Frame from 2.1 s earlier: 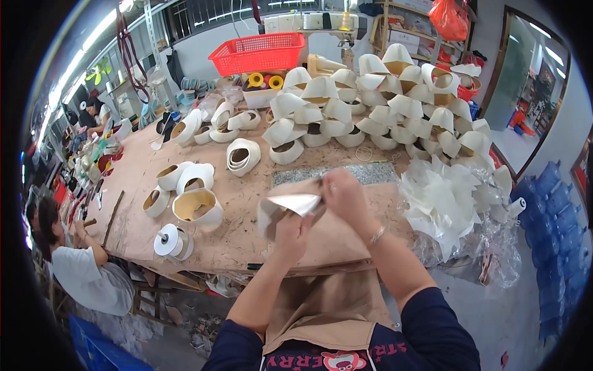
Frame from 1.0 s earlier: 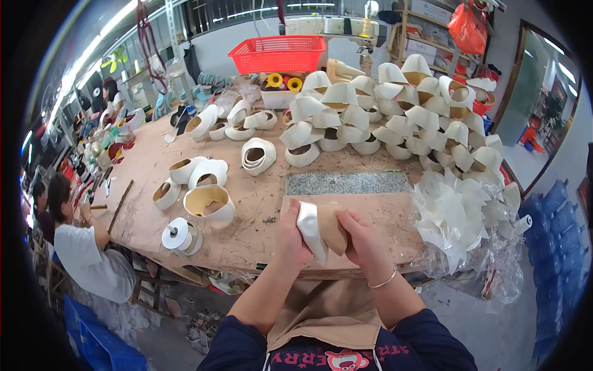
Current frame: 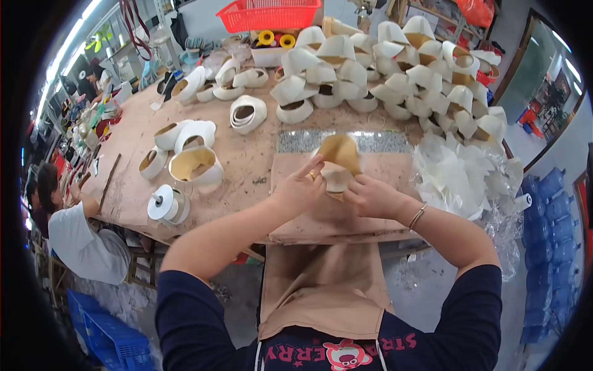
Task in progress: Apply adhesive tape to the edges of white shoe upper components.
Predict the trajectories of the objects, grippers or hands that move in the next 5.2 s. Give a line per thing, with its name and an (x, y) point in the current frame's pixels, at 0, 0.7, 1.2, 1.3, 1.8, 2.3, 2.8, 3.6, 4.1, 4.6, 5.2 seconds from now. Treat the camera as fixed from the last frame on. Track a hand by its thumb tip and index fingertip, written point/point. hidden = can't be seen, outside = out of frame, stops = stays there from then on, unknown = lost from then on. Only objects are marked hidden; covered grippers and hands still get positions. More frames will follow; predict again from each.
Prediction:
white shoe upper with tan lining: (337, 165) (337, 165) (331, 162) (330, 160) (337, 164) (342, 168) (332, 171) (323, 170) (322, 170) (312, 173) (308, 174)
left hand: (315, 188)/(323, 175) (326, 189)/(323, 191) (329, 193)/(326, 192) (329, 191)/(325, 189) (330, 192)/(324, 189) (326, 194)/(325, 189) (310, 193)/(308, 192) (299, 190)/(298, 190) (303, 189)/(303, 188) (290, 191)/(289, 191) (286, 193)/(286, 192)
right hand: (359, 203)/(356, 198) (357, 191)/(355, 185) (351, 191)/(351, 187) (353, 191)/(352, 188) (351, 191)/(354, 180) (337, 208)/(334, 194) (341, 208)/(333, 196) (331, 209)/(325, 195) (318, 209)/(315, 195) (316, 208)/(314, 195) (302, 207)/(303, 196)

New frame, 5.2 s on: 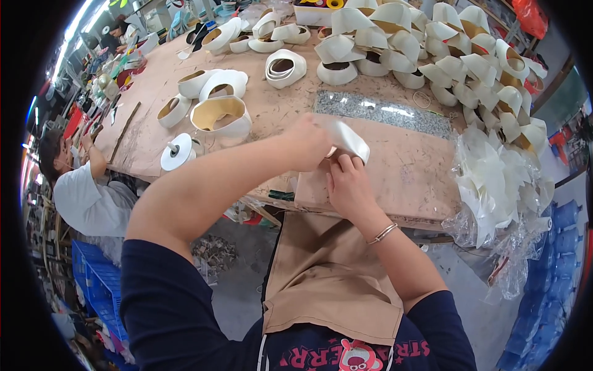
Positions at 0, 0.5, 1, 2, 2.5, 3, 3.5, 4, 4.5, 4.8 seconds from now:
white shoe upper with tan lining: (343, 139) (326, 141) (342, 139) (350, 141) (350, 141) (353, 152) (357, 148) (358, 158) (370, 150) (354, 148)
left hand: (316, 156)/(316, 155) (357, 198)/(357, 173) (373, 191)/(363, 162) (336, 192)/(341, 176) (364, 216)/(348, 171) (359, 222)/(348, 173) (379, 219)/(362, 167) (378, 225)/(363, 171) (362, 212)/(366, 169) (318, 180)/(317, 174)
right hand: (330, 175)/(333, 163) (327, 185)/(327, 162) (386, 159)/(382, 146) (352, 166)/(355, 160) (367, 163)/(364, 155) (369, 162)/(373, 160) (383, 163)/(382, 157) (379, 165)/(384, 159) (350, 199)/(353, 166) (340, 200)/(349, 167)

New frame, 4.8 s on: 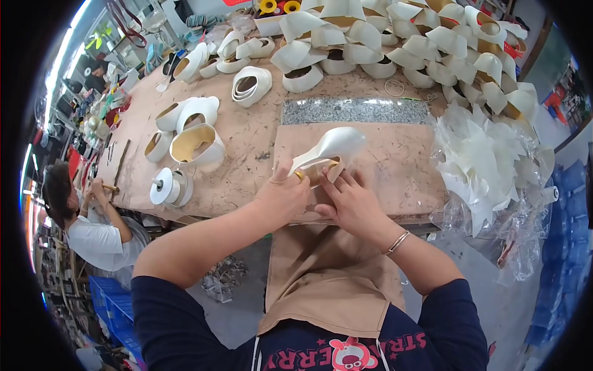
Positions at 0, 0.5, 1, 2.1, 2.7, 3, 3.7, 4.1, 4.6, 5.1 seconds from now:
white shoe upper with tan lining: (326, 154) (323, 153) (320, 151) (318, 190) (346, 174) (325, 172) (328, 188) (332, 192) (352, 193) (355, 196)
left hand: (295, 192)/(295, 186) (296, 196)/(293, 188) (297, 195)/(297, 186) (292, 209)/(290, 194) (300, 185)/(299, 180) (328, 211)/(326, 193) (335, 227)/(323, 196) (337, 219)/(330, 187) (341, 213)/(340, 203) (339, 212)/(353, 189)
right hand: (318, 208)/(324, 174) (311, 206)/(313, 176) (308, 194)/(316, 163) (323, 184)/(319, 177) (362, 189)/(369, 178) (354, 175)/(347, 169) (334, 174)/(342, 175) (331, 174)/(340, 176) (364, 178)/(361, 173) (363, 184)/(362, 176)

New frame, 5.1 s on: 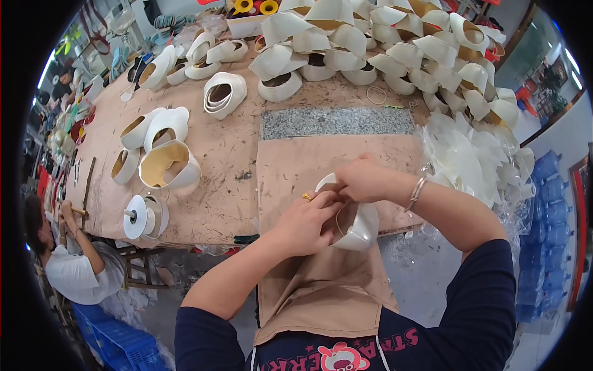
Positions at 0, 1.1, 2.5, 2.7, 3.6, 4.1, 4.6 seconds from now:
white shoe upper with tan lining: (348, 215) (357, 214) (221, 99) stops
white shoe upper with tan lining: (169, 166) (169, 166) (169, 166) (169, 166) (171, 245) (292, 209) (314, 187)
white shoe upper with brown lining: (167, 127) (167, 127) (167, 127) (167, 127) (206, 160) (231, 156) (231, 156)
left hand: (329, 229)/(341, 205) (353, 207)/(364, 193) (220, 121)/(212, 122) (232, 127)/(205, 121) (179, 271)/(176, 256) (250, 157)/(272, 171) (448, 191)/(453, 178)
right hand: (349, 197)/(347, 189) (380, 207)/(384, 187) (339, 189)/(344, 186) (342, 188)/(346, 186) (204, 134)/(206, 130) (304, 148)/(306, 137) (469, 174)/(464, 176)

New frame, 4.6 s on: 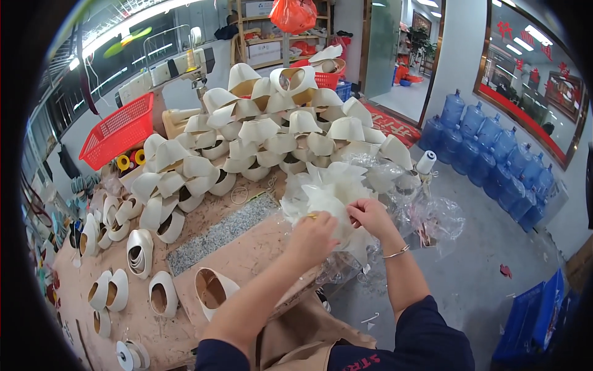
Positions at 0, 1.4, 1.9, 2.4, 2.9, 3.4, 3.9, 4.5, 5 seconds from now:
white shoe upper with tan lining: (215, 292) (215, 292) (215, 292) (215, 292) (220, 299) (223, 300) (226, 289) (185, 292) (201, 299)
translucent white adhesive piece: (339, 217) (240, 322) (243, 318) (242, 319) (242, 321) (238, 322) hidden hidden hidden
left hand: (334, 238)/(331, 225) (237, 332)/(234, 326) (235, 327)/(224, 318) (236, 329)/(223, 318) (242, 333)/(227, 317) (244, 341)/(221, 320) (228, 295)/(228, 287) (206, 291)/(217, 293) (177, 282)/(188, 273)
right hand: (351, 208)/(350, 211) (251, 318)/(251, 314) (255, 317)/(253, 305) (253, 316)/(251, 305) (252, 318)/(247, 314) (258, 326)/(246, 319) (240, 264)/(236, 270) (217, 296)/(210, 288) (222, 279)/(224, 279)

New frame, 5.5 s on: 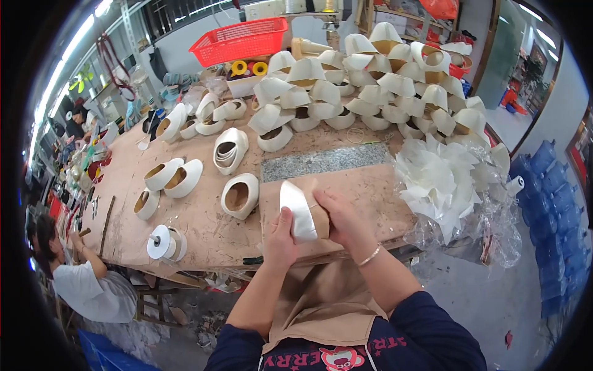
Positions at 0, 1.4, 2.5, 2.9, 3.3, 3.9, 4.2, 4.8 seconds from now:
white shoe upper with tan lining: (304, 211) (320, 194) (347, 199) (339, 188) (347, 185) (349, 190) stops
left hand: (282, 206)/(300, 204) (307, 223)/(312, 211) (329, 226)/(329, 225) (328, 223)/(325, 228) (332, 224)/(331, 227) (335, 223)/(334, 225) stops
right hand: (318, 192)/(310, 199) (345, 228)/(344, 223) (356, 224)/(350, 218) (349, 209)/(347, 208) (352, 212)/(350, 210) (359, 217)/(359, 212) (360, 217)/(360, 215) (366, 227)/(358, 221)

